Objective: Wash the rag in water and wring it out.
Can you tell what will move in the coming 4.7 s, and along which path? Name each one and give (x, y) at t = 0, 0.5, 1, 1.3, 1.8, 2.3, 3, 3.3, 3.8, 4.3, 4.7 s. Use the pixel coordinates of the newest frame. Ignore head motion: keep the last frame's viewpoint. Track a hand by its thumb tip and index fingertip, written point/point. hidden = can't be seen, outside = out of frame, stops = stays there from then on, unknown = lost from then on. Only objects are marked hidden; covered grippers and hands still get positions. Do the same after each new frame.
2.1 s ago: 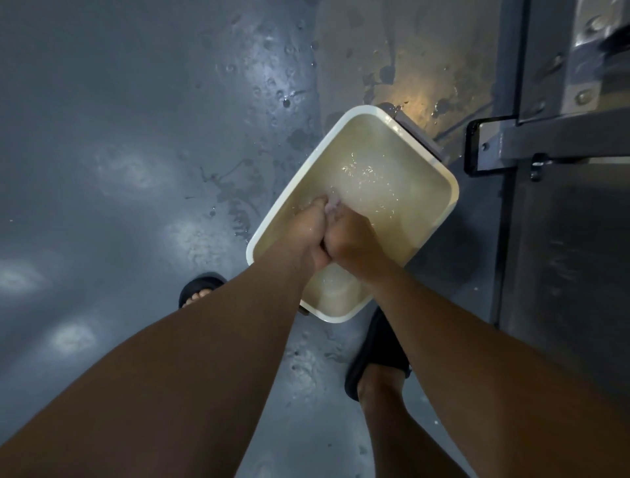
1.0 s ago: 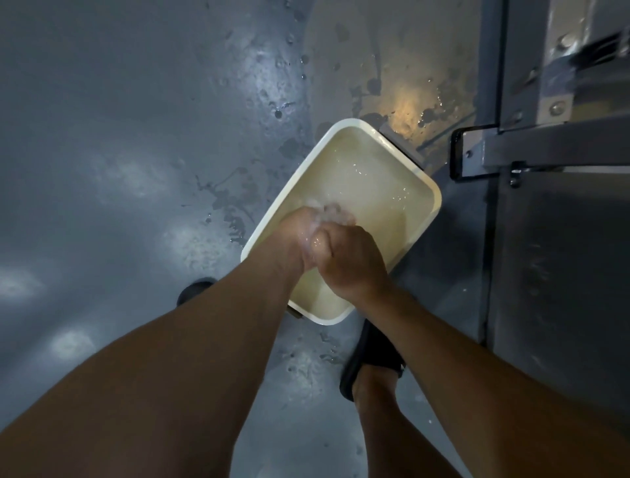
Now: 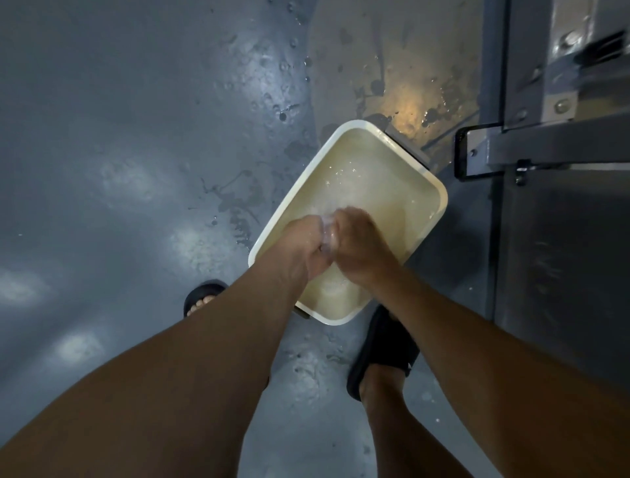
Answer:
small pale gray rag: (328, 233) (320, 225) (338, 210) (324, 231) (336, 220) (371, 260) (393, 254) (378, 243) (380, 259) (372, 274) (374, 280)
left hand: (322, 230)/(333, 229) (315, 218)/(318, 219) (320, 203)/(335, 213) (328, 222)/(328, 220) (329, 237)/(320, 215) (386, 287)/(378, 267) (376, 259)/(370, 255) (408, 273)/(380, 249) (382, 293)/(382, 288) (357, 285)/(362, 301) (388, 317)/(365, 276)
right hand: (333, 220)/(338, 224) (326, 229)/(318, 252) (347, 208)/(373, 186) (328, 232)/(321, 247) (346, 220)/(358, 206) (384, 241)/(353, 250) (389, 245)/(374, 228) (398, 245)/(372, 237) (419, 279)/(397, 270) (404, 292)/(389, 293) (387, 277)/(380, 284)

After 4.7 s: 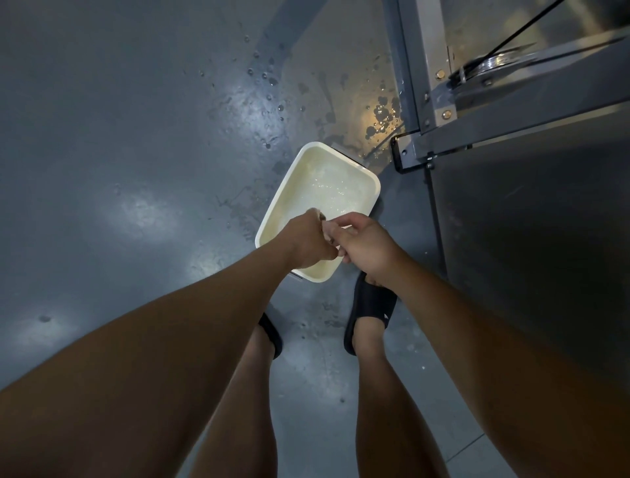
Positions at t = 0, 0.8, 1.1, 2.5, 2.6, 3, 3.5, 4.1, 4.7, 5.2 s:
small pale gray rag: (326, 230) (326, 229) (328, 231) (325, 228) (325, 227) (319, 225) (313, 224) (331, 236) (321, 230) (311, 241)
left hand: (337, 251)/(323, 231) (316, 252)/(313, 241) (309, 235)/(312, 241) (315, 238)/(308, 248) (314, 231)/(309, 242) (304, 231)/(305, 231) (302, 234)/(295, 238) (319, 242)/(309, 254) (303, 225)/(303, 230) (333, 267)/(303, 256)
right hand: (329, 224)/(329, 231) (338, 226)/(329, 214) (335, 229)/(334, 226) (336, 227)/(327, 223) (334, 226)/(327, 223) (323, 225)/(330, 226) (318, 234)/(323, 232) (334, 231)/(337, 229) (325, 227)/(333, 240) (337, 236)/(316, 245)

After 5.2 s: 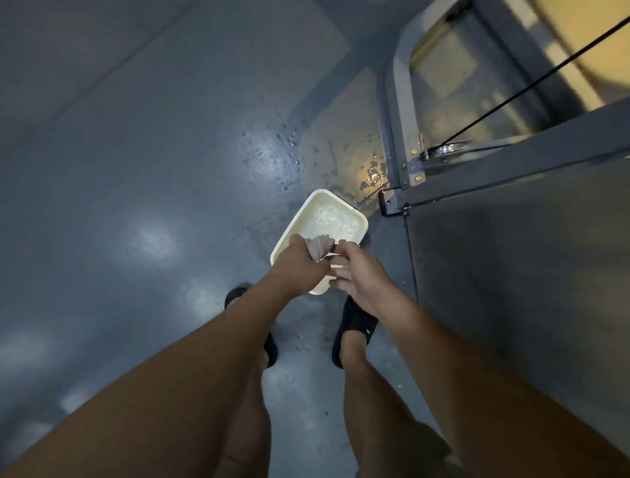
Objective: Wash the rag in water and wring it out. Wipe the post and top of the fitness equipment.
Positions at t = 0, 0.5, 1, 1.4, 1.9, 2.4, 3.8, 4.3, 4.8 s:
small pale gray rag: (319, 247) (310, 402) hidden hidden hidden hidden hidden hidden hidden
left hand: (331, 261)/(312, 259) (312, 424)/(292, 406) unknown
right hand: (335, 246)/(321, 252) (323, 392)/(299, 395) unknown

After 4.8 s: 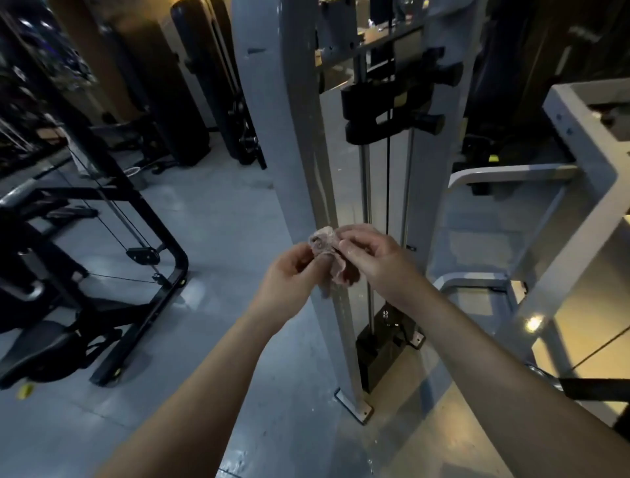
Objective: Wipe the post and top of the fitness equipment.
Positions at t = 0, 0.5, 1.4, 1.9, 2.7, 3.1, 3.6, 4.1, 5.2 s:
small pale gray rag: (330, 253) (339, 160) (302, 67) (314, 145) (324, 171) (315, 175) (322, 217) (328, 237) (321, 163)
left hand: (326, 257)/(332, 263) (277, 163)/(287, 178) (258, 92)/(241, 71) (258, 86)/(239, 61) (283, 160)/(259, 130) (284, 162)/(259, 131) (284, 163)/(260, 133) (283, 159)/(268, 139) (285, 162)/(261, 129)
right hand: (340, 243)/(330, 244) (351, 167)/(361, 129) (318, 91)/(311, 74) (319, 159)/(317, 147) (339, 180)/(331, 167) (327, 183)/(319, 174) (328, 225)/(320, 212) (336, 245)/(327, 229) (330, 175)/(323, 165)

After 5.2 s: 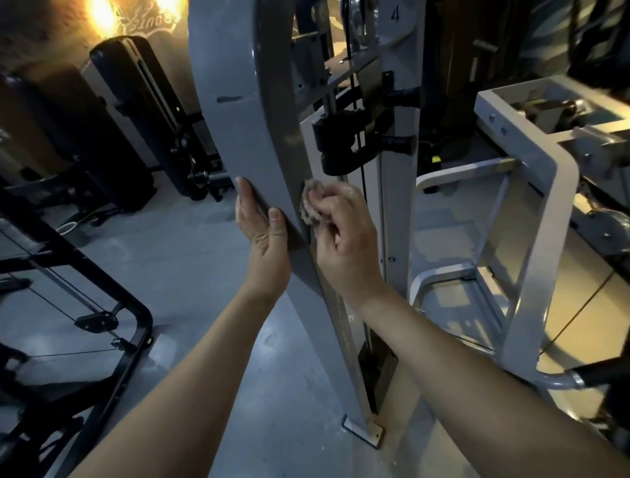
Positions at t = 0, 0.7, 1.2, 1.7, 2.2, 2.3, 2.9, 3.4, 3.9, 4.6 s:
small pale gray rag: (312, 204) (302, 155) (325, 236) (323, 223) (304, 136) (301, 189) (329, 267) (331, 290) (327, 259) (336, 301)
left hand: (272, 209)/(240, 179) (276, 216)/(246, 182) (275, 220)/(251, 183) (276, 218)/(247, 184) (277, 217)/(243, 187) (277, 217)/(242, 186) (277, 218)/(242, 188) (296, 251)/(246, 218) (314, 249)/(249, 218) (316, 251)/(252, 222)
right hand: (325, 216)/(316, 207) (320, 178)/(307, 166) (334, 233)/(324, 212) (328, 215)/(325, 203) (321, 156)/(313, 146) (318, 212)/(313, 203) (344, 282)/(329, 265) (334, 275)/(330, 278) (329, 256)/(329, 241) (339, 287)/(334, 295)

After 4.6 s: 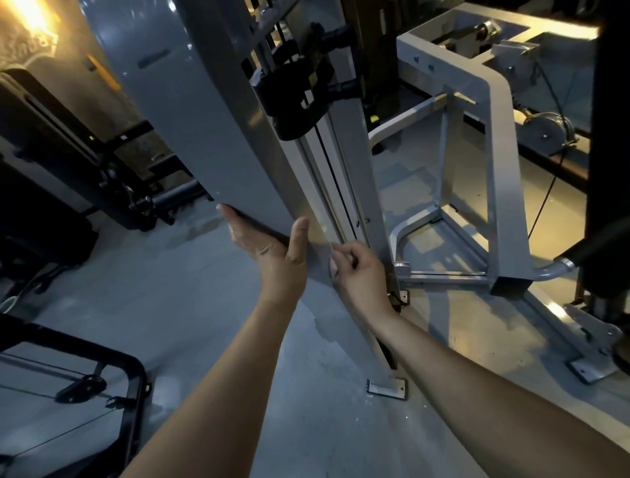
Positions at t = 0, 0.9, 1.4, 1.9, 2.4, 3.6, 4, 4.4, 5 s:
small pale gray rag: (336, 265) (337, 278) (354, 302) (342, 286) (351, 305) (360, 320) (367, 324) (363, 320) (359, 309)
left hand: (304, 214)/(224, 209) (329, 243)/(268, 231) (322, 243)/(258, 236) (324, 244)/(263, 237) (346, 278)/(298, 274) stops
right hand: (334, 250)/(332, 260) (341, 276)/(337, 265) (359, 298)/(353, 308) (351, 280)/(341, 287) (353, 300)/(352, 290) (362, 306)/(364, 317) (370, 315)/(371, 325) (366, 308)/(368, 318) (358, 300)/(363, 308)

